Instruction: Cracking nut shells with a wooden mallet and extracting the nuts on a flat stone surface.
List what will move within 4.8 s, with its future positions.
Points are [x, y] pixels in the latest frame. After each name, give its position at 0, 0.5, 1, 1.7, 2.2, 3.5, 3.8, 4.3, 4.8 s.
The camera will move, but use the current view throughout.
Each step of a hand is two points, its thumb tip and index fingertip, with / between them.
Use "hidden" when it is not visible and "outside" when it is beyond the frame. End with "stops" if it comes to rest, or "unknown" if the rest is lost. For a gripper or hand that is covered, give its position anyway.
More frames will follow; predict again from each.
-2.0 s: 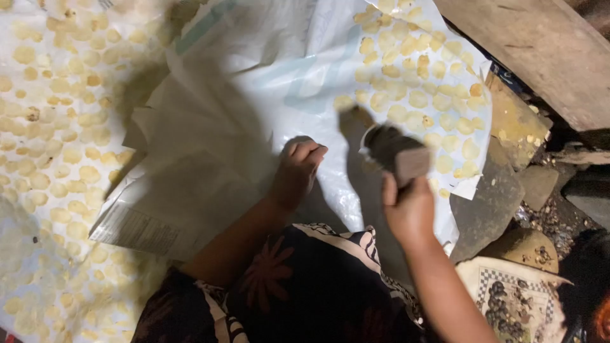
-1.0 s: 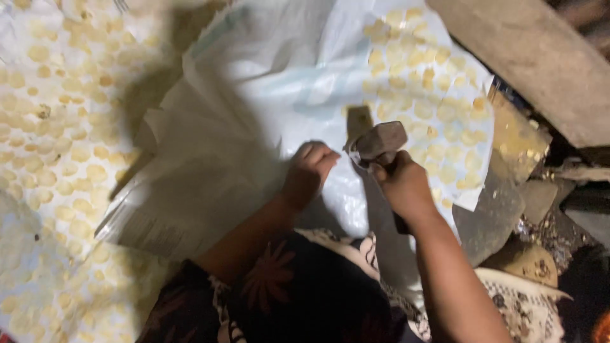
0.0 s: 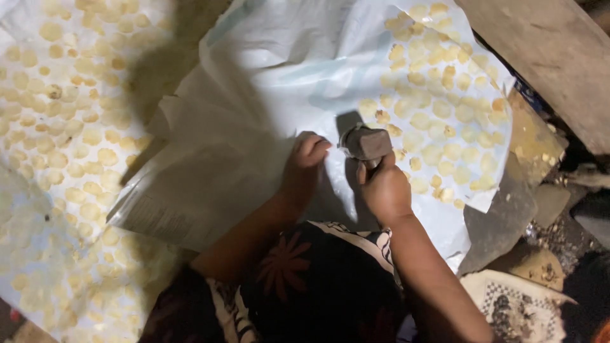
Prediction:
heavy block-headed hammer: [369, 149] [446, 114] [369, 133] [429, 221] [460, 234] [549, 281] stops
white plastic sheet with flattened yellow chips: [353, 116] [353, 116] [353, 116] [368, 111] [406, 112] [573, 212] stops
left hand: [322, 157]/[328, 147] [340, 132]/[344, 105] [319, 145]/[328, 126] [371, 51]/[369, 52] [414, 75]/[407, 75] [454, 338]/[495, 300] outside/[480, 309] outside/[501, 329] outside/[497, 323]
right hand: [364, 168]/[381, 168] [426, 137]/[432, 137] [364, 153]/[381, 153] [403, 230]/[423, 223] [421, 242]/[433, 235] outside outside outside outside

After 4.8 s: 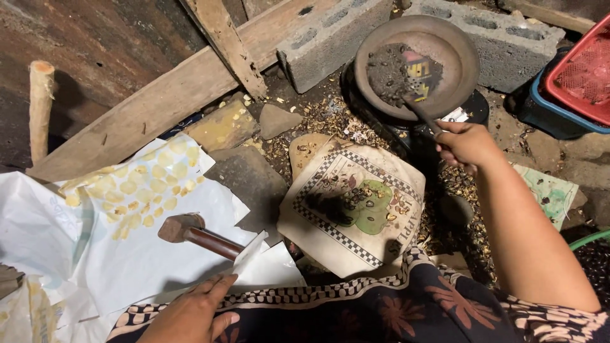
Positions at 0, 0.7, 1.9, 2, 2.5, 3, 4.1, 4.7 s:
perforated metal skimmer with wooden handle: [412, 91] [441, 80] [455, 58] [453, 57] [417, 99] stops
round grey pounding stone: [456, 211] [456, 211] [456, 211] [456, 211] [456, 211] [456, 211] [411, 180] [385, 217]
left hand: [236, 315]/[230, 272] [236, 316]/[231, 273] [233, 315]/[226, 276] [234, 317]/[227, 276] [279, 242]/[283, 222] [349, 226]/[346, 197] [350, 206]/[350, 200] [352, 207]/[347, 199]
right hand: [439, 137]/[436, 126] [463, 134]/[465, 119] [475, 129]/[474, 106] [472, 126]/[475, 105] [380, 174]/[377, 170] [390, 199]/[389, 189] [398, 188]/[405, 169] [371, 223]/[378, 202]

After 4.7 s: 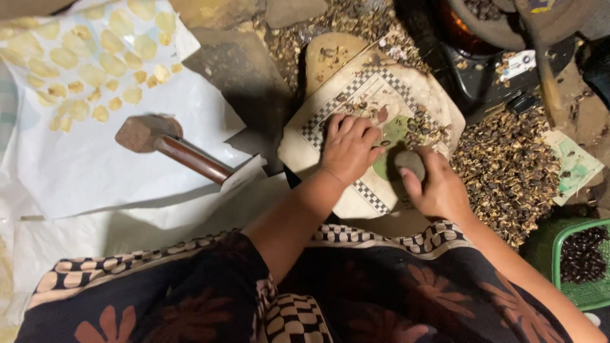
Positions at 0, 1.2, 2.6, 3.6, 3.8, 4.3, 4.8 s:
round grey pounding stone: [410, 165] [402, 134] [392, 132] [381, 123] [381, 140] [382, 128] [381, 123]
left hand: [380, 148]/[376, 136] [372, 142]/[370, 133] [359, 138]/[359, 127] [355, 136]/[355, 126] [360, 139]/[359, 130] [348, 140]/[348, 128] [362, 140]/[360, 128]
right hand: [401, 173]/[415, 148] [396, 146]/[406, 120] [387, 142]/[395, 117] [378, 137]/[387, 114] [379, 153]/[381, 131] [378, 141]/[388, 115] [379, 140]/[388, 114]

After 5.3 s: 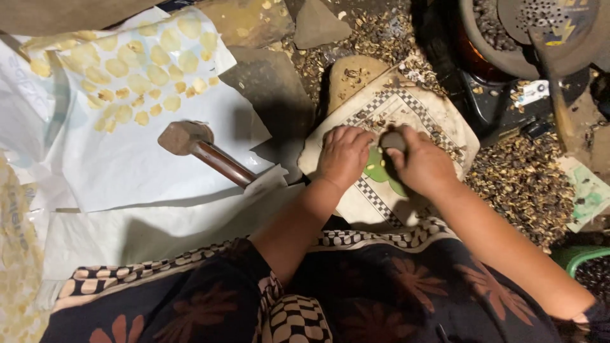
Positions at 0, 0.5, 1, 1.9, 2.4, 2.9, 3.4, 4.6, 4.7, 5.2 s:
round grey pounding stone: [393, 143] [413, 156] [392, 146] [390, 155] [436, 147] [406, 152] [419, 148] [450, 136] stops
left hand: [368, 150]/[374, 137] [383, 151]/[382, 141] [372, 152]/[371, 141] [371, 152]/[375, 140] [408, 152]/[406, 144] [391, 183]/[380, 142] [393, 185]/[384, 146] [405, 183]/[412, 167] [405, 176]/[411, 169] [390, 142]/[392, 140]
right hand: [390, 156]/[399, 135] [410, 167]/[421, 144] [393, 157]/[398, 131] [396, 170]/[379, 150] [432, 157]/[447, 138] [408, 163]/[413, 139] [415, 157]/[429, 136] [447, 172]/[451, 168] [444, 174]/[449, 169] [432, 172]/[437, 166]

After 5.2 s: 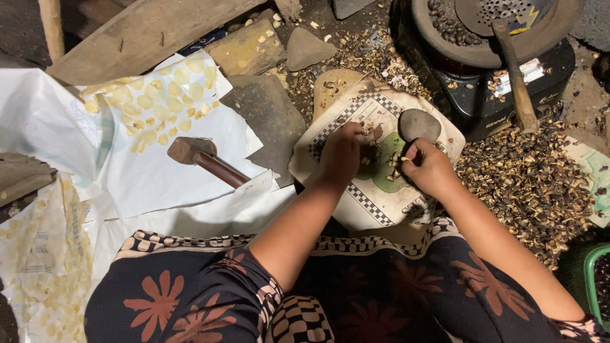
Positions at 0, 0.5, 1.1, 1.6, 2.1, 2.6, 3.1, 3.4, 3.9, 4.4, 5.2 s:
handful of pale yellow nut kernels: hidden hidden hidden hidden hidden hidden hidden [339, 148] [365, 159] [368, 153] [360, 147]
left hand: [359, 138]/[362, 136] [365, 141]/[367, 140] [371, 147]/[371, 143] [357, 132]/[357, 135] [379, 145]/[382, 142] [354, 134]/[355, 134] [348, 157]/[354, 155] [336, 135]/[345, 136] [369, 143]/[378, 141] [364, 135]/[383, 134] [356, 131]/[370, 128]
right hand: [406, 164]/[410, 157] [410, 163]/[406, 154] [396, 170]/[399, 162] [384, 177]/[385, 172] [401, 169]/[402, 167] [370, 160]/[368, 152] [377, 164]/[381, 160] [356, 157]/[349, 147] [383, 152]/[379, 146] [384, 154]/[384, 140] [370, 162]/[373, 149]

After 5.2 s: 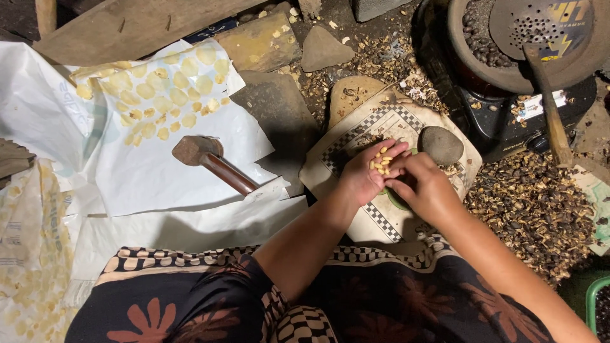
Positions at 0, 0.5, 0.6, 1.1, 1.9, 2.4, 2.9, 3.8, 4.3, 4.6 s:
heavy block-headed hammer: [210, 159] [210, 159] [210, 159] [216, 143] [199, 112] [177, 97] [183, 123] [182, 138] [61, 83] [165, 140]
handful of pale yellow nut kernels: [381, 162] [238, 24] [158, 51] hidden hidden hidden hidden hidden hidden hidden
left hand: [379, 145]/[392, 143] outside/[254, 7] [152, 17]/[168, 27] [180, 141]/[177, 134] [176, 141]/[174, 135] [175, 136]/[171, 133] [166, 153]/[161, 149] [162, 160]/[158, 153] [160, 147]/[154, 144] [145, 168]/[140, 163]
right hand: [395, 182]/[400, 168] [367, 148]/[370, 136] [297, 153]/[303, 140] [221, 161]/[235, 145] [203, 125]/[219, 112] [182, 115]/[200, 107] [191, 135]/[204, 115] [188, 151]/[201, 135] [85, 110]/[106, 114] [171, 151]/[183, 135]

